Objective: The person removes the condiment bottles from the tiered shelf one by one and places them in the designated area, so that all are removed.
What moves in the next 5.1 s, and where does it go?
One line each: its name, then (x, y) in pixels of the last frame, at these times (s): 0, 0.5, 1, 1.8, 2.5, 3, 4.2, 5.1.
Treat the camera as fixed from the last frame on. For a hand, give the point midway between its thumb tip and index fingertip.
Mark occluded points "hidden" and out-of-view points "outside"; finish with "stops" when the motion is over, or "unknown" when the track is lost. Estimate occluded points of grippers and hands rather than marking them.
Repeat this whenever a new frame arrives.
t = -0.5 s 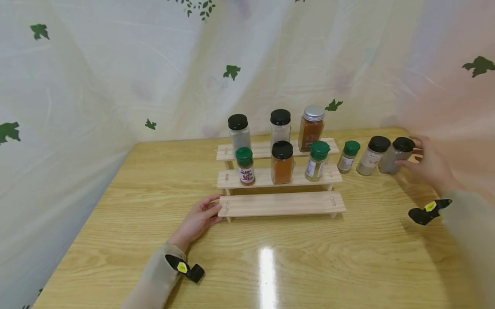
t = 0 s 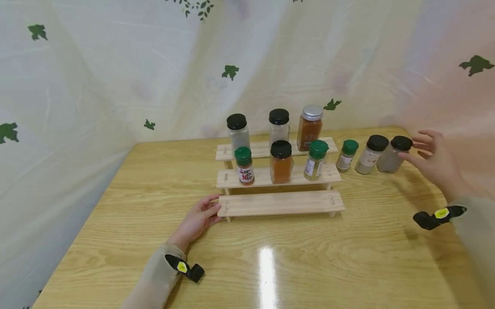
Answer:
right hand: (408, 140) (394, 143) (367, 147) (330, 152) (321, 155) (318, 158) (316, 157) (322, 165)

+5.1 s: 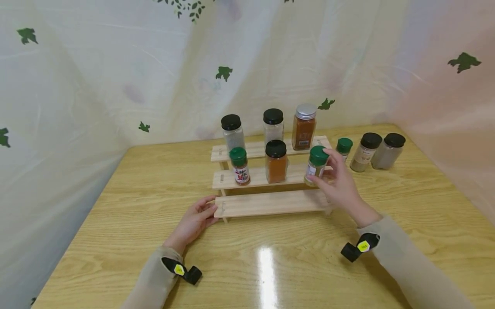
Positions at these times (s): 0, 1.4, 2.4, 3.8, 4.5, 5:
green-capped bottle of pale spice: (316, 166) (341, 181) (351, 177) (348, 166) stops
right hand: (317, 164) (342, 177) (354, 173) (350, 163) (351, 160) (356, 153)

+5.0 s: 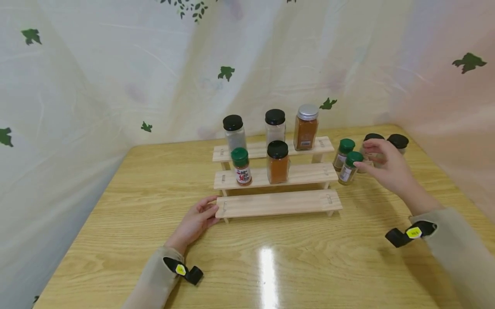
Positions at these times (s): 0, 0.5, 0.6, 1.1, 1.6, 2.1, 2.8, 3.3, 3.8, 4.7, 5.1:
black-lidded jar of orange spice: (278, 162) (278, 162) (278, 162) (278, 162) (278, 162) (278, 162) (278, 162) (278, 162) (278, 163) (285, 165) (294, 166)
right hand: (358, 154) (344, 158) (338, 159) (312, 163) (293, 161) (284, 159) (279, 160) (278, 161) (277, 161) (283, 163) (294, 164)

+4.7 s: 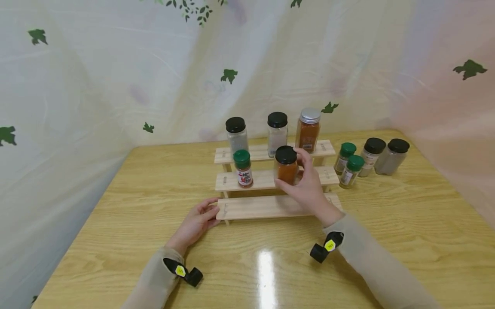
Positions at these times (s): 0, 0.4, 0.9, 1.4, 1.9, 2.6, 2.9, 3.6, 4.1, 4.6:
black-lidded jar of orange spice: (286, 167) (296, 169) (307, 175) (325, 183) (355, 188) (376, 185) (376, 182) (376, 175) stops
right hand: (285, 165) (296, 166) (309, 174) (325, 183) (357, 186) (377, 180) (378, 177) (378, 170) stops

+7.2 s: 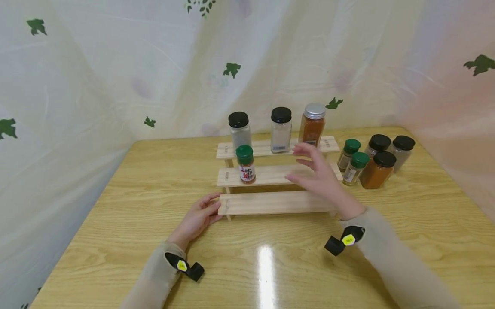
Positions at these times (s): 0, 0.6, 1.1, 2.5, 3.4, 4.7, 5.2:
green-capped bottle with red and white label: (246, 164) (246, 164) (246, 165) (246, 166) (256, 172) (288, 185) (302, 185)
right hand: (292, 161) (254, 163) (247, 166) (246, 165) (257, 172) (290, 182) (305, 181)

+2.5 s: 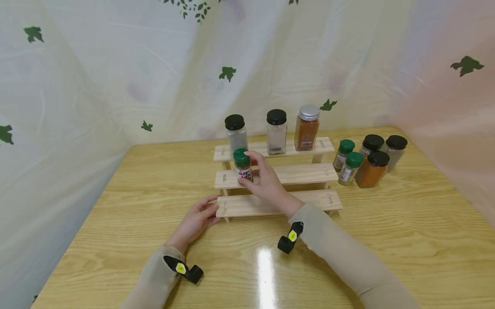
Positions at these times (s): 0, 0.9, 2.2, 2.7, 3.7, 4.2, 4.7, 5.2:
green-capped bottle with red and white label: (243, 167) (253, 174) (285, 186) (299, 185) (333, 187) (356, 185) (393, 178) (404, 173)
right hand: (243, 166) (254, 173) (286, 183) (301, 181) (337, 182) (360, 180) (397, 172) (409, 167)

